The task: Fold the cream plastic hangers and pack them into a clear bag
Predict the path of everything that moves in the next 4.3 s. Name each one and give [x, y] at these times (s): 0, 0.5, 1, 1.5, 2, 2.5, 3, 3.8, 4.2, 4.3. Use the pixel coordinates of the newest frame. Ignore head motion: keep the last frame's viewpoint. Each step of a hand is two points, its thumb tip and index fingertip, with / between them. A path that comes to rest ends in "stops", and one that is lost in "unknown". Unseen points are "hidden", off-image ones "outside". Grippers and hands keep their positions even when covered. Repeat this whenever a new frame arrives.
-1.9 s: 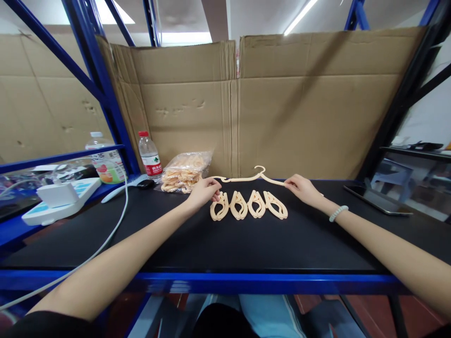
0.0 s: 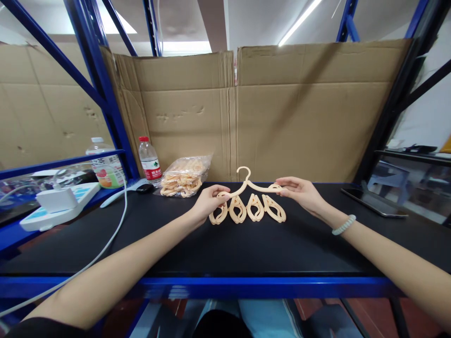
cream folding plastic hanger: [247, 185] [254, 207] [260, 218] [264, 219] [266, 224] [268, 233] [296, 205] [296, 209] [293, 206] [293, 206]
left hand: [233, 197]/[230, 192] [242, 199]/[236, 195] [254, 212]/[247, 208] [257, 215]/[252, 212] [258, 214]/[253, 212] [259, 216]/[253, 215] [241, 204]/[239, 199] [244, 221]/[245, 209] [253, 237]/[251, 213] [254, 236]/[251, 211]
right hand: [280, 192]/[277, 182] [280, 186]/[275, 179] [267, 213]/[259, 185] [266, 212]/[259, 186] [263, 217]/[253, 193] [260, 218]/[254, 201] [289, 193]/[283, 184] [283, 197]/[284, 192] [263, 225]/[257, 205] [264, 224]/[258, 204]

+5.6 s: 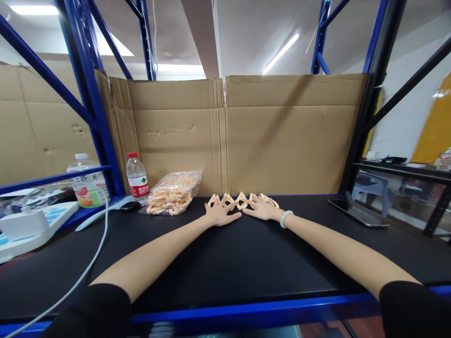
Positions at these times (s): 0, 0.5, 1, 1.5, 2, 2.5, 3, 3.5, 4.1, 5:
clear plastic bag: [179, 180] [179, 180] [179, 180] [176, 183] [241, 209] [253, 238] [254, 239] [249, 244] [255, 242] [252, 242]
left hand: [243, 215]/[238, 203] [220, 217]/[220, 207] [204, 200]/[208, 192] [189, 189]/[190, 181] [225, 223]/[230, 227] [227, 261]/[234, 276] [235, 231]/[238, 222] [233, 272]/[241, 224] [247, 268]/[252, 241] [243, 266]/[258, 240]
right hand: [242, 211]/[243, 200] [266, 199]/[266, 202] [265, 204]/[263, 206] [262, 204]/[261, 206] [276, 188]/[274, 192] [252, 236]/[239, 225] [248, 252]/[237, 229] [249, 255]/[238, 227] [260, 257]/[250, 235] [261, 224]/[265, 221]

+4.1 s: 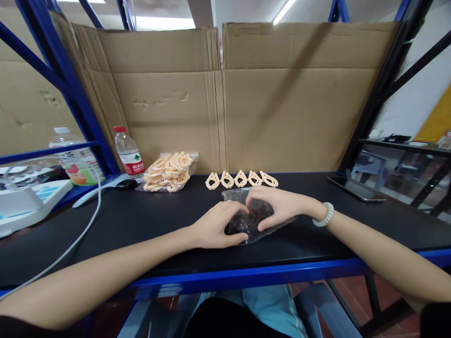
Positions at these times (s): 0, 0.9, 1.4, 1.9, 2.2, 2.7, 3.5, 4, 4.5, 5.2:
cream folding plastic hanger: [269, 179] [269, 180] [269, 180] [270, 193] [270, 194] [273, 203] [290, 222] [300, 231] [299, 231] [288, 236]
clear plastic bag: [254, 214] [251, 214] [247, 209] [247, 209] [247, 209] [247, 209] [252, 218] [252, 217] [252, 217] [245, 221]
left hand: [245, 238]/[250, 214] [241, 237]/[257, 213] [241, 235]/[253, 222] [242, 236]/[256, 219] [243, 236]/[256, 220] [235, 237]/[258, 226] [241, 246]/[253, 230] [241, 247]/[251, 231] [241, 246]/[251, 230] [266, 273]/[263, 245]
right hand: [258, 228]/[248, 209] [260, 197]/[264, 195] [281, 185]/[263, 180] [285, 187]/[268, 180] [280, 187]/[264, 184] [291, 208]/[280, 204] [322, 265]/[300, 236] [327, 264]/[312, 251] [320, 260]/[302, 253] [347, 317]/[305, 279]

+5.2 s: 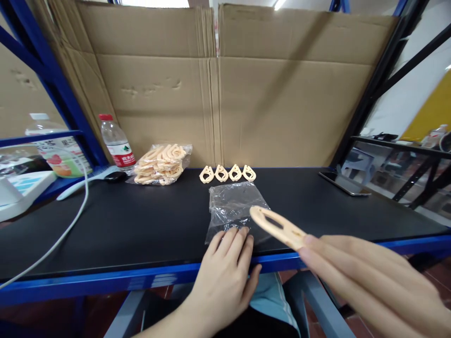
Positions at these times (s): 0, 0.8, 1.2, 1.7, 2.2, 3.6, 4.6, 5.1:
cream folding plastic hanger: [278, 228] [249, 200] [248, 198] [243, 198] stops
cream folding plastic hanger: [249, 174] [249, 174] [249, 174] [248, 175] [265, 181] hidden [222, 203] [221, 203]
left hand: [257, 264]/[254, 237] [255, 277]/[257, 238] [252, 271]/[256, 237] [257, 273]/[256, 236] [257, 273]/[257, 237] [251, 273]/[252, 247] [253, 278]/[254, 248] [256, 280]/[253, 245]
right hand: [330, 300]/[293, 267] [259, 226]/[251, 217] [262, 230]/[252, 214] [254, 170]/[241, 165] [276, 185]/[271, 185] unknown

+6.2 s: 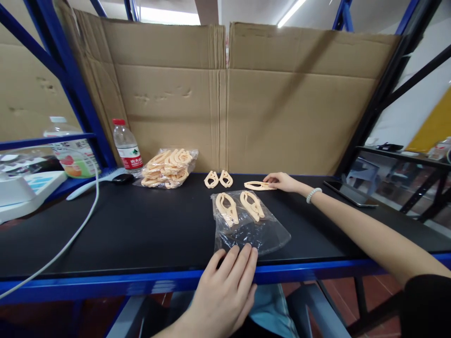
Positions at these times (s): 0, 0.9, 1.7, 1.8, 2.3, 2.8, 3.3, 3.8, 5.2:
cream folding plastic hanger: [259, 186] [272, 199] [306, 247] [280, 260] [252, 204] [248, 199] stops
cream folding plastic hanger: [225, 178] [225, 178] [225, 178] [225, 178] [225, 178] [225, 178] [225, 178] [227, 181] [258, 191]
left hand: [257, 282]/[259, 252] [257, 282]/[259, 252] [256, 280]/[259, 252] [256, 282]/[258, 253] [256, 281]/[259, 253] [255, 283]/[258, 252] [245, 266]/[250, 245] [243, 266]/[244, 242] [246, 271]/[245, 242]
right hand: [268, 185]/[264, 183] [290, 213]/[278, 209] outside/[330, 317] [338, 332]/[303, 313] [257, 223]/[254, 221] [259, 217]/[253, 214] [248, 173]/[238, 173] [236, 178]/[223, 176] [275, 204]/[263, 201]

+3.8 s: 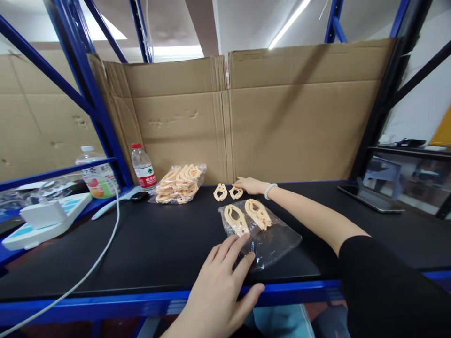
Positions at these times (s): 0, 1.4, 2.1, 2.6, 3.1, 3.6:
cream folding plastic hanger: [236, 192] [268, 202] [313, 257] [305, 251] [294, 251] [234, 218]
left hand: [258, 283]/[258, 256] [262, 288]/[258, 256] [263, 283]/[248, 245] [262, 281]/[250, 245] [261, 281]/[248, 238] [257, 280]/[246, 234]
right hand: [245, 188]/[232, 187] [287, 214]/[274, 211] [369, 315]/[330, 293] [341, 299]/[314, 282] outside/[326, 290] [250, 241]/[241, 235]

